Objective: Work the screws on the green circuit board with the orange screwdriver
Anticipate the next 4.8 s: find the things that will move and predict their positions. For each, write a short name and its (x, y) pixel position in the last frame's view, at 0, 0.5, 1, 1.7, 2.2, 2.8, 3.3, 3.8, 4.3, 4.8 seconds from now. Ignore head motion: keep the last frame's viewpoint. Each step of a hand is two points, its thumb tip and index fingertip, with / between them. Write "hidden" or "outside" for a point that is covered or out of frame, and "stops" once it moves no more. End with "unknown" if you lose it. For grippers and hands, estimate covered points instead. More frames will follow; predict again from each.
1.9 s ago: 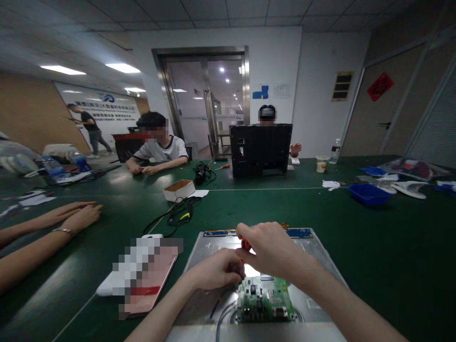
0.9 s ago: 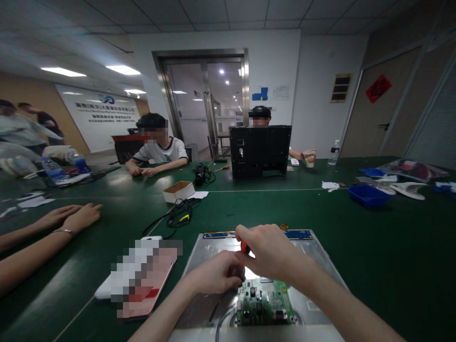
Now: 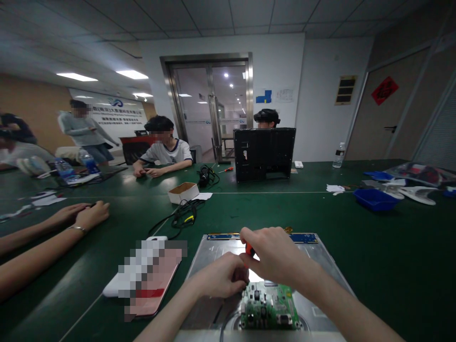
orange-handled screwdriver: (249, 253) (249, 252) (248, 251) (248, 251) (248, 252) (249, 252) (248, 251) (248, 252) (248, 251) (253, 244)
right hand: (244, 255)/(246, 247) (246, 257)/(244, 248) (240, 254)/(245, 245) (248, 260)/(244, 249) (247, 259)/(241, 247) (245, 255)/(242, 246) (249, 255)/(242, 246) (248, 255)/(243, 247) (246, 253)/(244, 245) (249, 245)/(250, 238)

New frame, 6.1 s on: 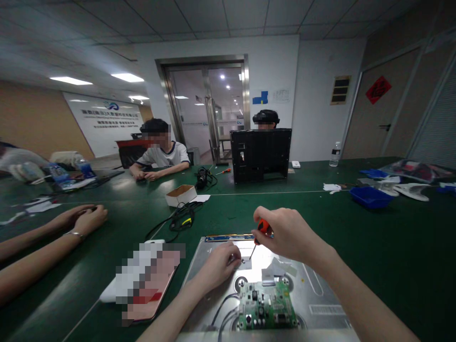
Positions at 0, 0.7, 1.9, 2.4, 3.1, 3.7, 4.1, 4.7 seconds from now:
orange-handled screwdriver: (261, 231) (264, 227) (259, 246) (258, 249) (249, 276) (245, 281) (243, 287) (241, 289)
left hand: (237, 261)/(239, 264) (227, 283)/(230, 290) (235, 331)/(244, 335) (235, 328)/(242, 332) (236, 332)/(242, 332) (235, 333)/(244, 328) (235, 333)/(248, 327) (237, 332)/(247, 323)
right hand: (256, 232)/(259, 226) (257, 230)/(261, 223) (253, 253)/(252, 242) (251, 257)/(249, 246) (246, 289)/(238, 275) (243, 293)/(241, 285) (242, 299)/(240, 290) (233, 309)/(239, 290)

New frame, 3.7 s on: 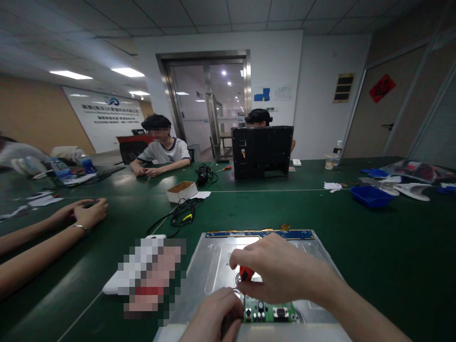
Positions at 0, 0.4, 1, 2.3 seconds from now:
orange-handled screwdriver: (245, 276) (243, 282) (241, 283) (242, 289)
left hand: (234, 326)/(243, 321) (235, 326)/(247, 320) (236, 325)/(246, 316) (236, 323)/(248, 312)
right hand: (243, 288)/(241, 279) (242, 293)/(240, 285) (233, 303)/(239, 284) (248, 308)/(233, 292)

